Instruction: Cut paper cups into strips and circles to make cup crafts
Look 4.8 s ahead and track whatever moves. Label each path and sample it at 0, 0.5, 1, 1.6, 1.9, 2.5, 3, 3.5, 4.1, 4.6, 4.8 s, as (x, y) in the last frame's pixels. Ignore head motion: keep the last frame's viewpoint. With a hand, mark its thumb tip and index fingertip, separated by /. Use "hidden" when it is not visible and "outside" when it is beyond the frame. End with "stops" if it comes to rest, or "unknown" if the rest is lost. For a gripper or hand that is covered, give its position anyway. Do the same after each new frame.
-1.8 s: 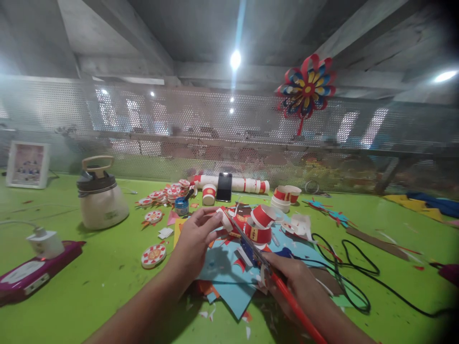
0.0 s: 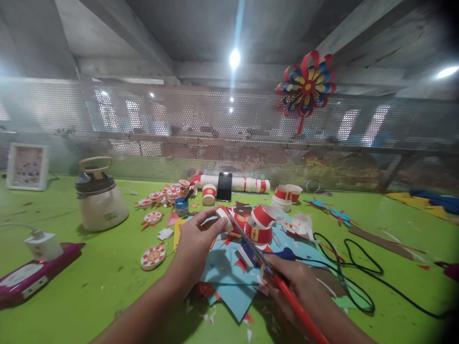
right hand: (265, 279)/(253, 276) (265, 277)/(257, 278) (268, 277)/(253, 270) (266, 275)/(252, 272) (267, 279)/(255, 272) (268, 278)/(253, 270) (266, 278)/(254, 274) (270, 278)/(252, 267) (268, 278)/(254, 272) (267, 276)/(251, 265) (267, 279)/(251, 264)

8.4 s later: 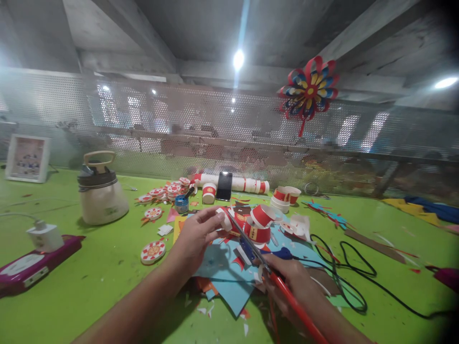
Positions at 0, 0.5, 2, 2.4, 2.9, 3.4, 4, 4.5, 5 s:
left hand: (227, 213)/(225, 210) (228, 215)/(223, 210) (231, 217)/(225, 207) (226, 212)/(221, 205) (222, 210)/(219, 203) (231, 216)/(226, 208) stops
right hand: (262, 278)/(256, 276) (264, 273)/(254, 273) (261, 270)/(256, 277) (261, 269)/(252, 266) (264, 272)/(252, 261) (266, 271)/(252, 255) stops

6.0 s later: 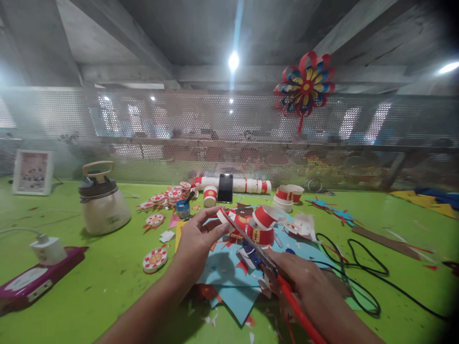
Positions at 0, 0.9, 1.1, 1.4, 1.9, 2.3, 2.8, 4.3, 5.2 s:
red-handled scissors: (277, 273) (277, 270) (277, 270) (278, 271) (279, 271) (280, 273) (289, 262) (289, 254) (289, 255)
round paper cup base: (225, 220) (227, 221) (227, 221) (226, 220) (225, 218) (226, 218) (227, 218) (227, 214) (217, 214)
left hand: (231, 224)/(226, 210) (230, 221)/(224, 209) (232, 223)/(225, 210) (232, 224)/(223, 210) (234, 226)/(225, 210) (233, 226)/(224, 211) (233, 224)/(222, 208) (224, 217)/(222, 198) (212, 209)/(216, 209)
right hand: (271, 277)/(258, 257) (271, 278)/(258, 255) (273, 278)/(258, 253) (275, 277)/(259, 251) (274, 276)/(260, 251) (274, 276)/(261, 250) (278, 258)/(268, 254) (281, 252)/(269, 228) (280, 247)/(272, 229)

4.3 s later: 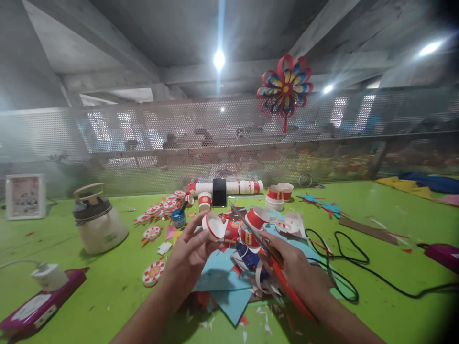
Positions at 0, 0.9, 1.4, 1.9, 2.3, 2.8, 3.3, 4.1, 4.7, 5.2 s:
red-handled scissors: (274, 256) (274, 257) (283, 243) (317, 250) (353, 257) (336, 278) (331, 273) (329, 275) (324, 273) (322, 273)
round paper cup base: (214, 226) (206, 226) (212, 231) (194, 218) (195, 332) (202, 343) (204, 343) (203, 342) (203, 340) (198, 332)
left hand: (211, 231)/(208, 211) (202, 221)/(205, 220) (220, 236)/(211, 216) (200, 221)/(196, 208) (199, 339)/(203, 299) outside/(208, 308) outside/(206, 313) outside/(207, 314) outside/(205, 312) outside/(201, 309)
right hand: (267, 254)/(256, 233) (266, 251)/(259, 233) (273, 236)/(270, 220) unknown

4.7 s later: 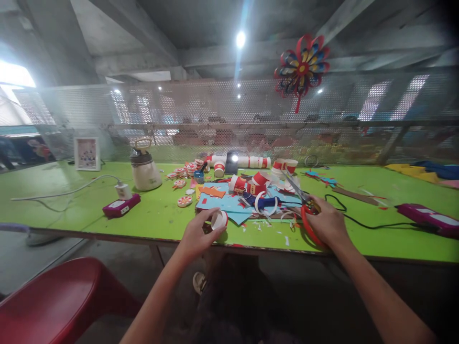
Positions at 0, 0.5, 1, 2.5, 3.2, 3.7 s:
round paper cup base: (219, 221) (216, 218) (219, 221) (203, 199) (219, 218) hidden
left hand: (223, 226)/(221, 211) (221, 227)/(218, 208) (222, 224)/(220, 210) (198, 187)/(211, 183) (221, 211)/(225, 204) unknown
right hand: (300, 206)/(304, 197) (302, 208)/(303, 197) (300, 207)/(302, 196) (297, 210)/(301, 200) (311, 198)/(314, 194) (308, 204)/(310, 199)

